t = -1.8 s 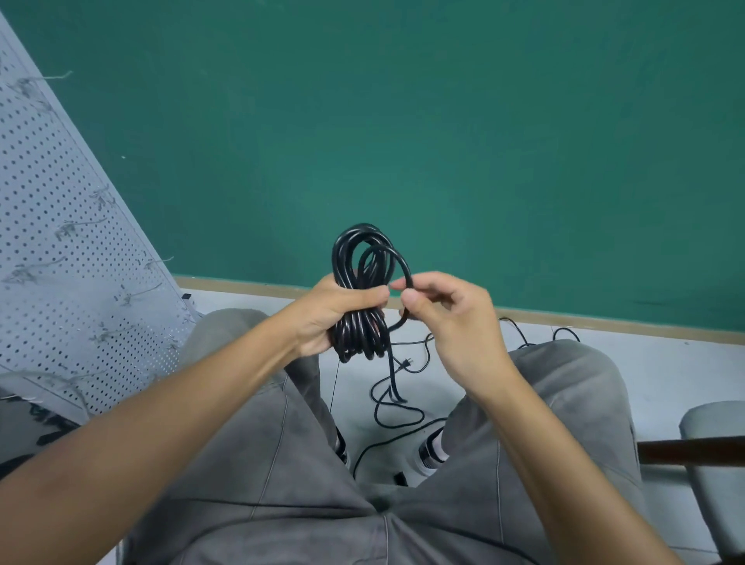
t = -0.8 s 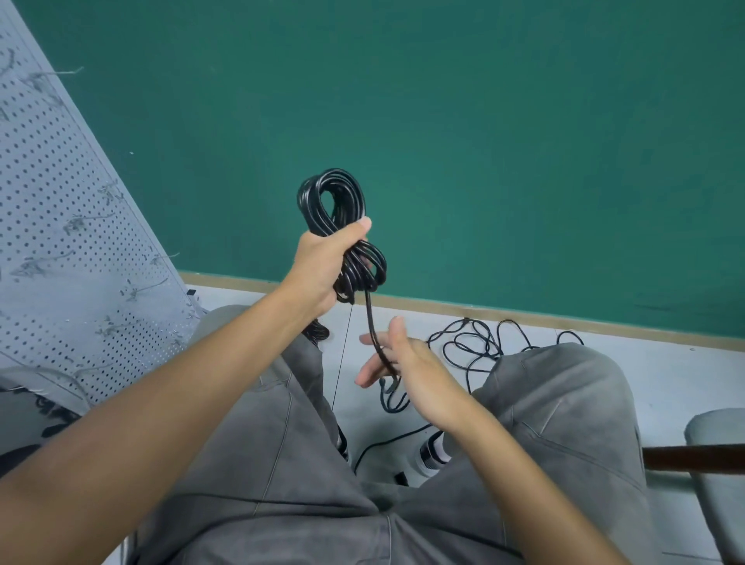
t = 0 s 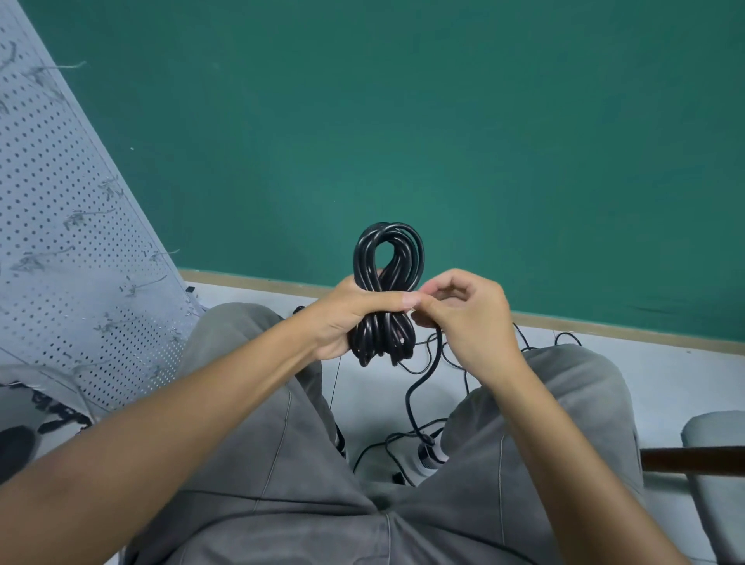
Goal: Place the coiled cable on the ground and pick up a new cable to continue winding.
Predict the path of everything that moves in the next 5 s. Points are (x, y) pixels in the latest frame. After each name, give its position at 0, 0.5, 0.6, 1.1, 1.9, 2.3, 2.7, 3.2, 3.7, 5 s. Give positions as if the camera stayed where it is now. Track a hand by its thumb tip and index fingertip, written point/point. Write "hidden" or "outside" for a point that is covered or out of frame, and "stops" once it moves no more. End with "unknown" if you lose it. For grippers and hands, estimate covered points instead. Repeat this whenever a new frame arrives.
coiled black power cable: (387, 294) (374, 297) (377, 300) (392, 303) (343, 261) (377, 287) (375, 279) (373, 287) (397, 289) (433, 315)
left hand: (425, 309)/(414, 299) (403, 315)/(401, 307) (405, 320)/(411, 305) (426, 319)/(417, 308) (366, 256)/(355, 265) (397, 258)/(402, 279) (402, 285)/(408, 284) (404, 298)/(393, 295) (430, 290)/(435, 284) (471, 329)/(462, 329)
right hand: (410, 296)/(421, 299) (426, 300)/(419, 293) (430, 284)/(424, 278) (429, 257)/(432, 258) (390, 318)/(369, 323) (388, 288)/(434, 281) (410, 281)/(420, 276) (425, 273)/(430, 271) (410, 242)/(428, 244) (442, 249)/(429, 250)

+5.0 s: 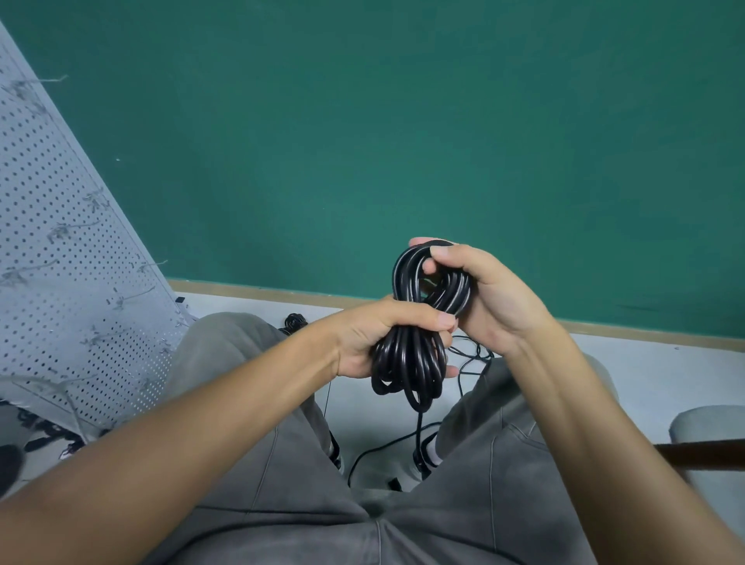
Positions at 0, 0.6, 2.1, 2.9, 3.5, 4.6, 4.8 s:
coiled black power cable: (419, 320) (415, 320) (432, 310) (366, 254) (336, 275) (407, 326) (397, 307)
left hand: (456, 334)/(447, 334) (455, 353)/(458, 340) (476, 320)/(468, 315) (401, 256)/(399, 265) (370, 270)/(359, 284) (446, 326)/(456, 343) (433, 290)/(447, 316)
right hand: (425, 255)/(414, 256) (450, 256)/(434, 225) (425, 243)/(428, 232) (420, 301)/(362, 334) (446, 273)/(434, 278) (419, 170)/(350, 268) (458, 188)/(355, 259)

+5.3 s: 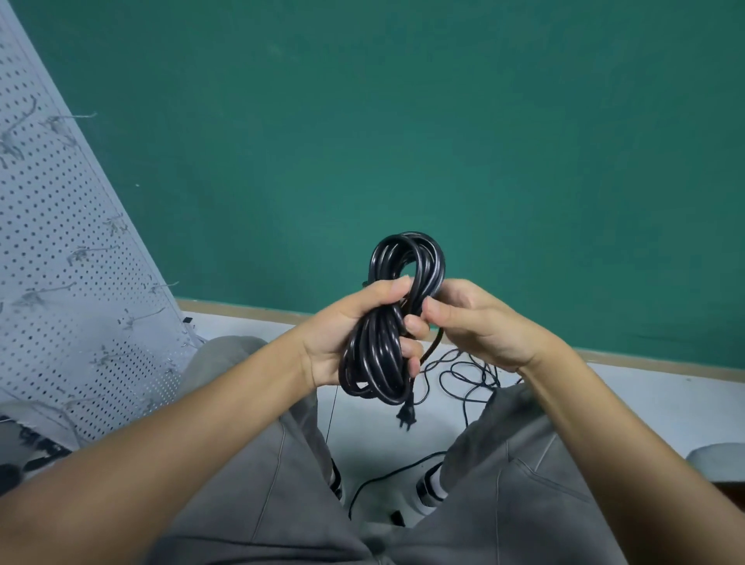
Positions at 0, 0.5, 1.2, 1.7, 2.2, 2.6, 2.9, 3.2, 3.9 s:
coiled black power cable: (392, 315) (404, 305) (389, 315) (355, 313) (411, 357) (402, 306) (384, 294) (380, 301) (371, 311)
left hand: (420, 292)/(435, 318) (445, 289)/(440, 309) (415, 306)/(414, 312) (377, 302)/(370, 309) (443, 380)/(418, 365) (432, 321)/(428, 305) (401, 284)/(410, 284) (403, 293)/(374, 274) (400, 304)/(388, 295)
right hand: (406, 306)/(390, 304) (422, 292)/(410, 290) (419, 311)/(427, 324) (452, 318)/(459, 341) (390, 272)/(391, 284) (475, 167)/(368, 256) (404, 291)/(375, 280) (393, 296)/(385, 299) (442, 288)/(420, 291)

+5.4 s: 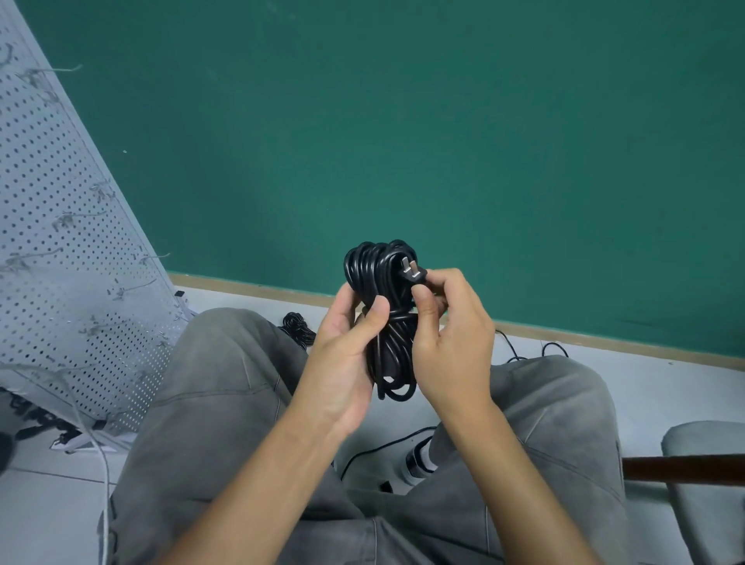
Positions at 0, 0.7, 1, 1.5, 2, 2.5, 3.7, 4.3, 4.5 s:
coiled black power cable: (388, 317) (385, 330) (395, 338) (374, 335) (362, 331) (369, 340) (388, 349) (396, 347) (402, 349)
left hand: (387, 298)/(391, 273) (380, 294)/(388, 298) (384, 306)/(400, 296) (403, 297)/(397, 301) (365, 293)/(392, 292) (384, 304)/(398, 294) (409, 332)/(401, 296) (381, 284)/(365, 297) (373, 288)/(371, 302)
right hand: (422, 285)/(415, 287) (442, 286)/(414, 293) (459, 284)/(431, 292) (445, 284)/(435, 274) (434, 294)/(431, 270) (408, 307)/(407, 285) (380, 304)/(408, 277) (395, 304)/(422, 276) (395, 302)/(421, 273)

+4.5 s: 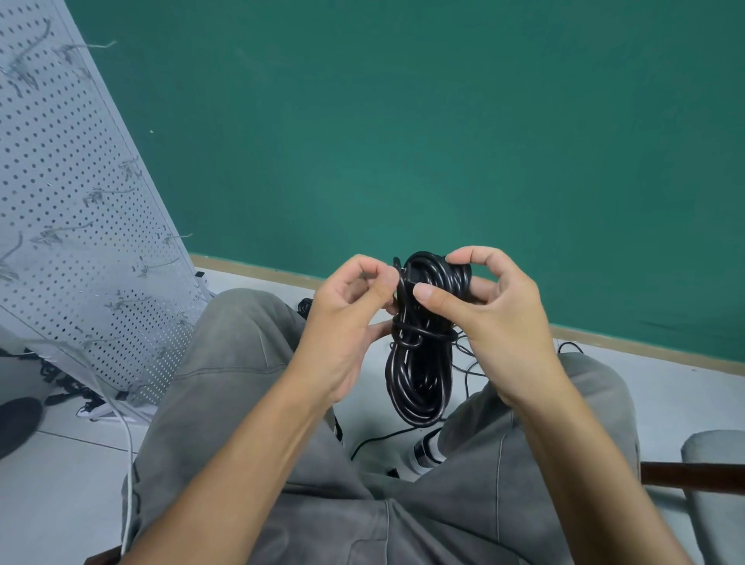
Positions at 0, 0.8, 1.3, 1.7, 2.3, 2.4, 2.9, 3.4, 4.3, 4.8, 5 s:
coiled black power cable: (424, 334) (423, 335) (430, 336) (429, 338) (416, 313) (418, 306) (407, 275) (366, 242) (334, 309) (346, 323) (344, 325)
left hand: (397, 272)/(393, 287) (396, 271)/(398, 271) (402, 272)/(394, 270) (412, 284)/(391, 281) (401, 250)/(394, 249) (406, 258)/(405, 237) (409, 201)/(410, 192) (356, 185)/(341, 186) (332, 278)/(320, 277) (343, 300)/(335, 298) (338, 302)/(331, 301)
right hand: (419, 287)/(446, 259) (412, 287)/(442, 261) (408, 286)/(437, 256) (418, 300)/(425, 259) (416, 274)/(437, 248) (423, 266)/(439, 238) (414, 224)/(415, 207) (376, 214)/(380, 206) (389, 303)/(388, 301) (405, 328)/(406, 323) (407, 330)/(406, 325)

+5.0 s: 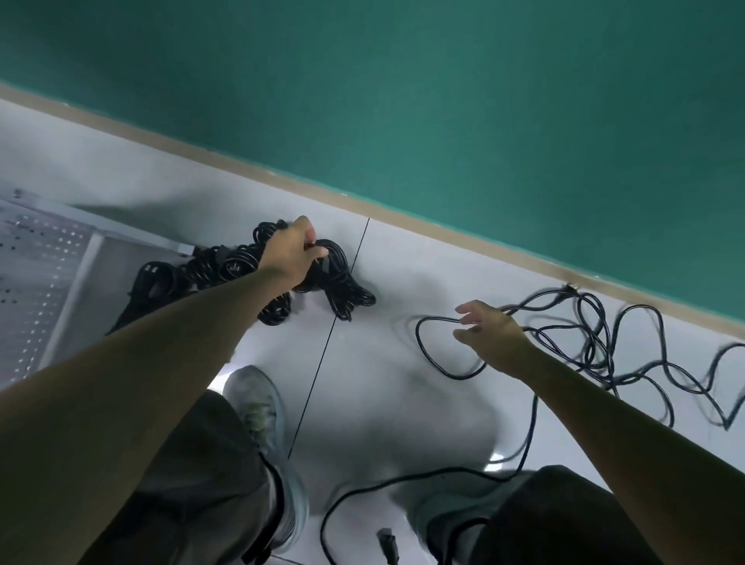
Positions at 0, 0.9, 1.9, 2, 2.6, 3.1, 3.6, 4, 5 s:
loose black power cable: (588, 347) (573, 356) outside outside hidden hidden outside outside hidden
left hand: (323, 248)/(310, 243) (363, 308)/(354, 300) unknown
right hand: (454, 332)/(455, 314) (415, 356)/(421, 338) unknown

